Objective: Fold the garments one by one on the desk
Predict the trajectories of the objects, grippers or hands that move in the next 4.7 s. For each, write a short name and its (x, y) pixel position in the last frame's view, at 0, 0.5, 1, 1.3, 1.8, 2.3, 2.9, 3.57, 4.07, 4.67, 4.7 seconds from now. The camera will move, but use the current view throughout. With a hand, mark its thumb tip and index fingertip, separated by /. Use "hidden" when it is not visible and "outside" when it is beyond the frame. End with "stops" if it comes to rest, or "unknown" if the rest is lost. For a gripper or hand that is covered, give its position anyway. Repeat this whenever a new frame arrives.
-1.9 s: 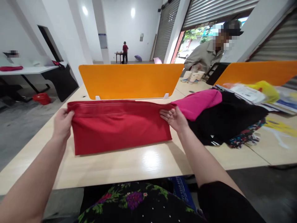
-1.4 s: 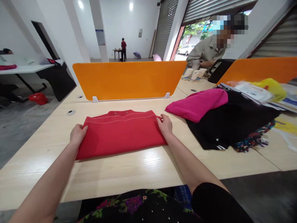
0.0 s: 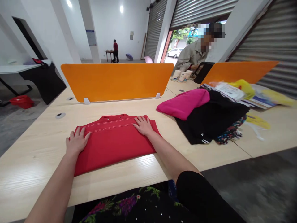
red garment with white stitching: (116, 142) (118, 142) (116, 141) (105, 143) (91, 152) (95, 161) (93, 156) (94, 155) (97, 164) hidden hidden
left hand: (89, 134)/(84, 128) (86, 137)/(84, 130) (120, 139)/(119, 131) (120, 155)/(121, 147) (111, 184)/(107, 174) (83, 193)/(89, 191) (70, 159)/(69, 159) (88, 162)/(83, 153) (72, 176)/(69, 168) unknown
right hand: (134, 124)/(135, 119) (152, 123)/(153, 122) (153, 134)/(151, 130) (117, 130)/(114, 122) (82, 144)/(80, 138) (101, 149)/(103, 138) (99, 139)/(97, 132) (99, 141)/(97, 135) (115, 151)/(119, 145) outside outside

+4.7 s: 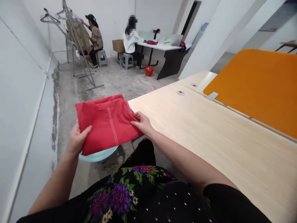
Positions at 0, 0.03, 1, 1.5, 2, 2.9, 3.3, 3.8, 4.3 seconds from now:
pink button-up shirt: hidden hidden hidden hidden outside (291, 152) (288, 178) outside (284, 198)
left hand: (92, 126)/(89, 119) (90, 127)/(87, 121) (187, 131)/(183, 127) (235, 144)/(229, 143) (236, 131)/(226, 129) (244, 144)/(263, 144) (235, 199)/(245, 211) (212, 167)/(228, 174) (212, 171)/(245, 175)
right hand: (130, 121)/(131, 117) (127, 122)/(128, 117) (290, 194)/(282, 189) unknown

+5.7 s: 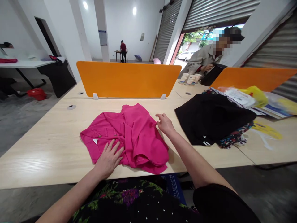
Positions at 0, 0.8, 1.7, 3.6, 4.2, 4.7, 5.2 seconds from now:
pink button-up shirt: (128, 138) (125, 131) (125, 142) (123, 142) (125, 147) (124, 146) (127, 145)
left hand: (121, 157)/(123, 148) (96, 140)/(99, 130) (72, 150)/(72, 148) (47, 141)/(48, 142) (95, 129)/(95, 124) (94, 129)/(94, 124) (91, 121)/(92, 120)
right hand: (157, 122)/(152, 117) (175, 128)/(170, 122) (135, 125)/(133, 124) (157, 130)/(157, 131) (137, 128)/(137, 128) (154, 115)/(154, 118) (170, 116)/(168, 116)

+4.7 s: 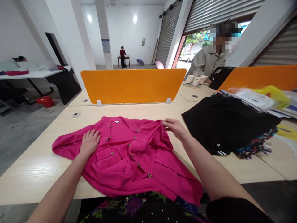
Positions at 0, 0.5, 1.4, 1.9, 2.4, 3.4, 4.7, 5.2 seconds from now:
pink button-up shirt: (130, 156) (133, 155) (140, 145) (141, 142) (134, 149) (132, 154) (132, 165) (127, 157)
left hand: (99, 137)/(99, 131) (96, 128)/(97, 128) (111, 124)/(109, 120) (134, 177)/(136, 176) (119, 203)/(124, 187) (95, 169)/(94, 174) outside (130, 203)/(127, 206)
right hand: (161, 123)/(162, 125) (179, 123)/(177, 123) (153, 119)/(153, 118) (157, 174)/(158, 177) (145, 188)/(143, 177) (152, 184)/(154, 185) (172, 161)/(170, 152) (149, 204)/(145, 196)

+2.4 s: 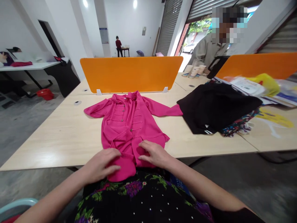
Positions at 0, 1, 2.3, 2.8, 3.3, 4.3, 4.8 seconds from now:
pink button-up shirt: (130, 127) (128, 132) (127, 134) (124, 134) (124, 137) (123, 133) (118, 134)
left hand: (118, 165)/(122, 155) (97, 144)/(96, 148) (140, 184)/(139, 187) (127, 170)/(125, 173) (96, 140)/(97, 139) (88, 158)/(89, 152) (86, 158)/(85, 151)
right hand: (139, 157)/(137, 150) (144, 153)/(146, 154) (159, 129)/(159, 124) (141, 162)/(138, 158) (139, 178)/(132, 178) (124, 142)/(119, 143) (98, 115)/(101, 112)

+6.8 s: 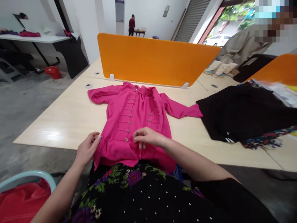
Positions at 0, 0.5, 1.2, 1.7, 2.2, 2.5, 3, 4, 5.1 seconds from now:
left hand: (100, 138)/(99, 135) (101, 138)/(99, 133) (90, 139)/(90, 136) (129, 112)/(128, 107) stops
right hand: (132, 140)/(133, 140) (122, 154)/(131, 156) (146, 166)/(143, 167) (154, 109)/(149, 107) (152, 98)/(152, 97) (154, 93)/(155, 93) (148, 79)/(147, 81) (180, 96)/(179, 95) (140, 88)/(139, 90)

